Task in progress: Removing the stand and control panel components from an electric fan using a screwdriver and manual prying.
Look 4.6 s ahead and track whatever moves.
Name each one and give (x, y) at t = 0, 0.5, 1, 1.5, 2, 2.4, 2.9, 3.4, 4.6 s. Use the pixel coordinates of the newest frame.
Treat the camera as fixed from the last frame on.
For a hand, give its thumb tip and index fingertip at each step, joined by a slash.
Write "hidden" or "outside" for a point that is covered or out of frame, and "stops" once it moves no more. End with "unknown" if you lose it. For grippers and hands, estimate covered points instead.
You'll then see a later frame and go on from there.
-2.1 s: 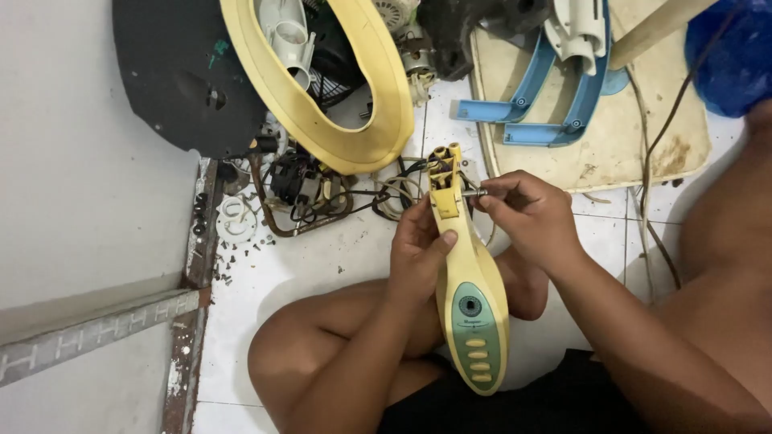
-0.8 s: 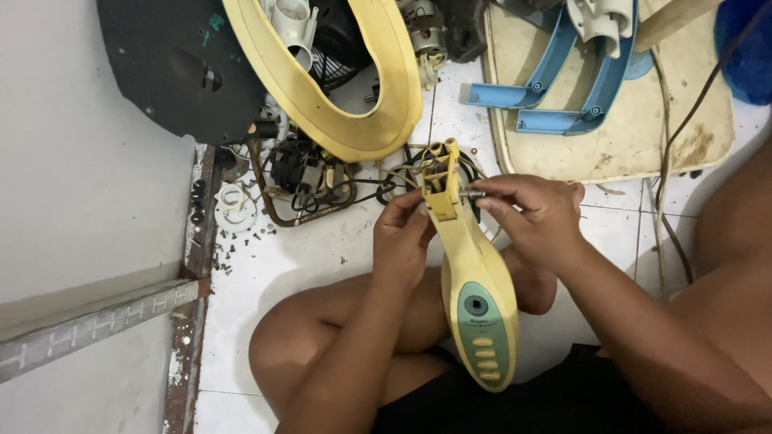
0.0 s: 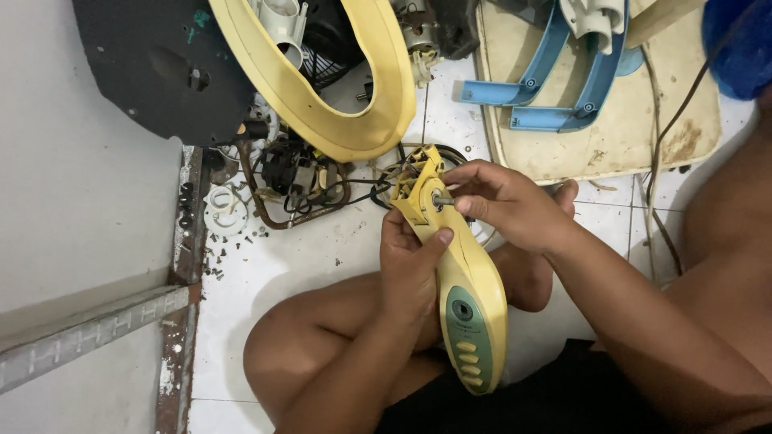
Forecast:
yellow fan neck with green control panel: (460, 268) (457, 266) (461, 270) (468, 271) (448, 257) (445, 251) (447, 252) (448, 254) (472, 253)
black-handled screwdriver: hidden hidden hidden hidden (468, 200) (471, 203) (483, 201) (491, 192) hidden
long metal bolt: (444, 200) (442, 197) (453, 204) (456, 215) (407, 205) (404, 200) (416, 203) (433, 194) hidden
left hand: (454, 232)/(416, 209) (452, 231)/(415, 206) (448, 235)/(419, 211) (461, 245)/(429, 219) (414, 224)/(389, 204) (408, 222)/(391, 193) (424, 227)/(398, 197) (437, 230)/(396, 205) (421, 208)/(413, 202)
right hand: (456, 204)/(446, 178) (457, 201)/(448, 188) (465, 203)/(456, 166) (471, 219)/(437, 173) (489, 162)/(491, 139) (471, 228)/(481, 206) (490, 211)/(501, 185) (475, 203)/(484, 190) (496, 166)/(459, 177)

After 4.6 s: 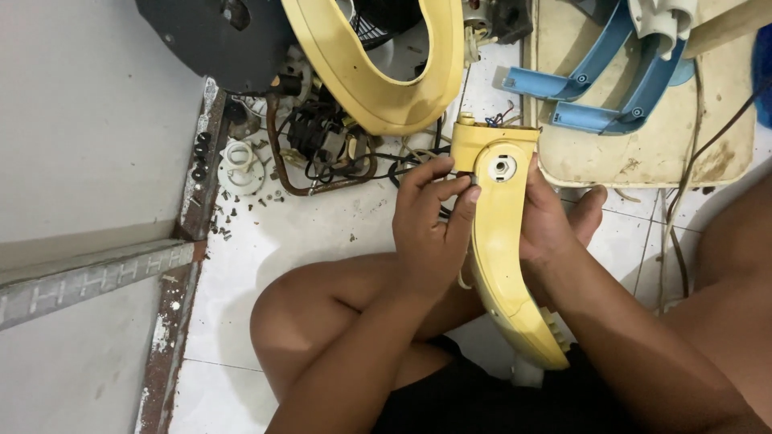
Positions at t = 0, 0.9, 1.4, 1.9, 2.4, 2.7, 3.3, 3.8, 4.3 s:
yellow fan neck with green control panel: (499, 247) (494, 256) (488, 249) (479, 250) (476, 236) stops
black-handled screwdriver: hidden (536, 164) (521, 173) (505, 182) (584, 192) (552, 205) (486, 184) (499, 172) (502, 170)
long metal bolt: hidden hidden (516, 166) (482, 162) (454, 147) (452, 148) stops
left hand: (477, 190)/(469, 183) (480, 192)/(473, 187) (496, 209)/(462, 169) (483, 199)/(420, 153) (450, 187)/(410, 137) (447, 187)/(409, 137) (451, 180)/(406, 134) stops
right hand: (541, 160)/(499, 166) (524, 182)/(514, 157) (481, 188)/(523, 167) (488, 194)/(518, 138) (594, 198)/(582, 180) (630, 236)/(555, 221) (504, 200)/(499, 192) (507, 198)/(509, 192) (518, 198)/(523, 191)

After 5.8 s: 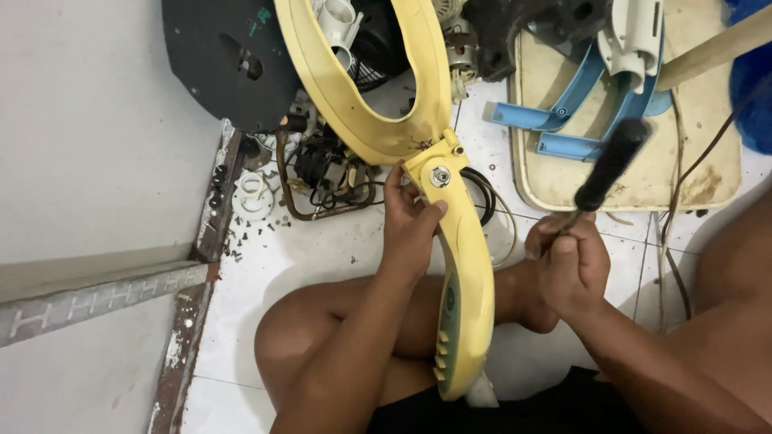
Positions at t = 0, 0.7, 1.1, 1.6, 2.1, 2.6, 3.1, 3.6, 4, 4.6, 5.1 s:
yellow fan neck with green control panel: (466, 256) (465, 255) (465, 256) (466, 256) (465, 259) (466, 256) (467, 256) (468, 259) (470, 260) (476, 262) (482, 264)
black-handled screwdriver: (589, 200) (543, 203) (581, 211) (506, 234) (494, 249) (546, 215) (548, 214) (536, 221) (537, 210) (557, 195) (515, 207)
long metal bolt: (442, 177) (440, 177) (441, 178) (442, 176) (435, 176) (440, 177) (443, 177) (442, 178) (447, 180) (461, 182) hidden
left hand: (442, 205)/(401, 165) (442, 206)/(403, 163) (443, 203)/(407, 164) (439, 210)/(415, 162) (438, 203)/(401, 165) (443, 205)/(406, 164) (446, 203)/(409, 163) (446, 206)/(408, 164) (449, 208)/(413, 165) (468, 217)/(428, 172) (474, 224)/(442, 180)
right hand: (568, 235)/(538, 231) (525, 236)/(520, 230) (537, 232)/(533, 223) (568, 238)/(562, 223) (515, 260)/(501, 235) (552, 227)/(558, 198) (545, 225)/(539, 214) (530, 227)/(535, 208) (527, 218)/(524, 188) (539, 214)/(548, 176) (492, 221)/(495, 197)

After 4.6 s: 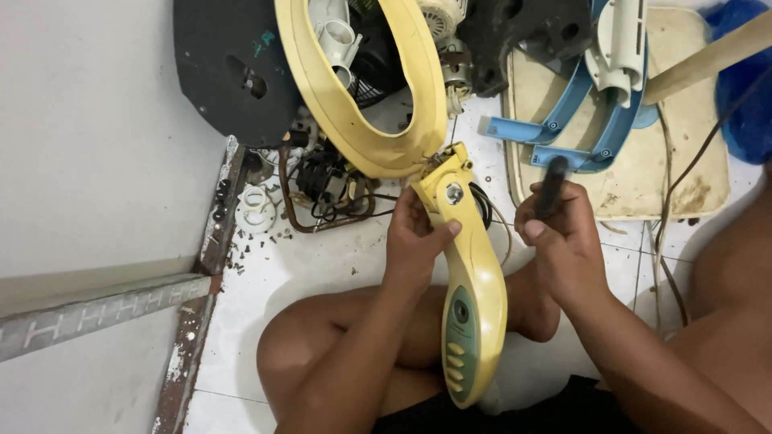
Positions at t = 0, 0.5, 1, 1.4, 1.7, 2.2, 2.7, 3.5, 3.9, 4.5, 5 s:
yellow fan neck with green control panel: (472, 270) (478, 272) (482, 283) (473, 283) (468, 281) (465, 277) (460, 277) (465, 277) (465, 279) (467, 280) (472, 283)
black-handled screwdriver: (545, 203) (508, 216) (511, 220) (505, 221) (488, 221) (505, 200) (543, 192) (540, 183) (544, 193) (533, 203) (528, 208)
long metal bolt: (455, 193) hidden hidden hidden hidden (460, 197) (453, 196) (461, 196) (463, 197) (467, 203) (472, 206)
left hand: (462, 227)/(423, 184) (468, 233)/(435, 192) (469, 225)/(469, 216) (459, 222)/(440, 197) (439, 217)/(435, 214) (445, 220)/(430, 211) (432, 212)/(423, 207) (443, 214)/(430, 206) (444, 223)/(435, 209) (449, 227)/(441, 214) (454, 230)/(442, 216)
right hand: (529, 221)/(536, 185) (486, 230)/(489, 207) (495, 235)/(488, 221) (475, 246)/(480, 224) (459, 239)/(472, 222) (505, 210)/(480, 202) (529, 199)/(537, 172) (560, 182)/(549, 158) (567, 207)/(577, 181) (534, 215)/(550, 200) (546, 221)/(544, 202)

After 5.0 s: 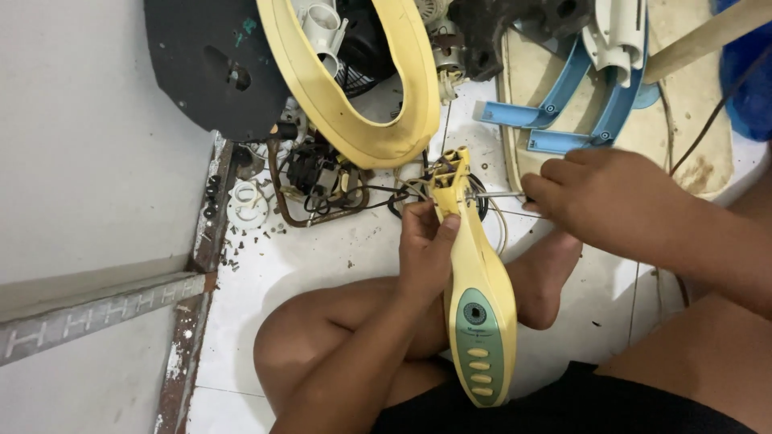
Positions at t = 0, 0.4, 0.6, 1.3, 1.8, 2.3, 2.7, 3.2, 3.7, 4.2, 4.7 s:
black-handled screwdriver: (531, 195) (539, 196) (523, 192) (526, 187) (548, 197) (546, 201) (548, 207) (555, 201) (558, 223) (555, 195) (551, 198)
long metal bolt: (470, 195) (471, 193) (471, 192) (474, 192) (481, 197) (496, 203) (486, 210) (492, 213) (492, 217) hidden hidden
left hand: (453, 221)/(439, 207) (452, 220)/(441, 204) (453, 219)/(440, 203) (460, 224)/(445, 206) (464, 229)/(450, 203) (456, 221)/(455, 206) (444, 221)/(449, 211) (449, 225)/(450, 217) (448, 228)/(449, 216) (465, 223)/(462, 207) (461, 223)/(459, 206)
right hand: (550, 208)/(547, 188) (525, 214)/(534, 198) (559, 207)/(525, 187) (551, 202)/(523, 176) (538, 222)/(535, 200) (573, 214)/(539, 188) (567, 213)/(537, 199) (588, 219)/(538, 191) (571, 242)/(549, 223) (558, 209)/(543, 197) (558, 212)/(538, 196)

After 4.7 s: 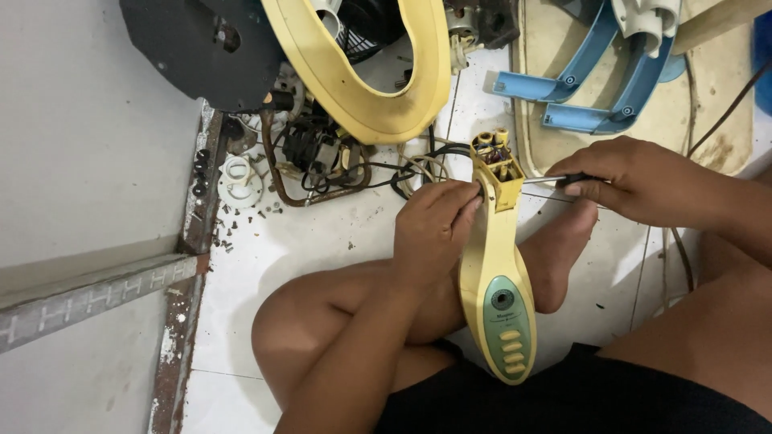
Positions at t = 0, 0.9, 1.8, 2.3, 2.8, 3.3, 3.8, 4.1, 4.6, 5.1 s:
yellow fan neck with green control panel: (498, 258) (498, 256) (499, 259) (504, 280) (504, 281) (508, 283) stops
black-handled screwdriver: (573, 180) (545, 171) (553, 178) (591, 234) (593, 223) (592, 223) (595, 228) (584, 228) (585, 220) (571, 225)
small metal nut: (487, 195) (488, 201) (493, 210) hidden hidden hidden hidden hidden hidden hidden
left hand: (476, 204)/(476, 186) (481, 212)/(468, 197) (483, 217)/(476, 195) (481, 239)/(484, 213) (479, 236)/(481, 212) (481, 238)/(483, 214) (479, 234)/(484, 208) (481, 239)/(487, 210) (481, 240)/(485, 213) (473, 238)/(482, 208)
right hand: (579, 195)/(558, 176) (546, 179)/(529, 163) (582, 192)/(552, 168) (646, 269)/(589, 232) (627, 237)/(582, 206) (637, 234)/(593, 196) (597, 244)/(586, 213) (601, 242)/(588, 216) (631, 232)/(597, 205) (580, 221)/(598, 241)

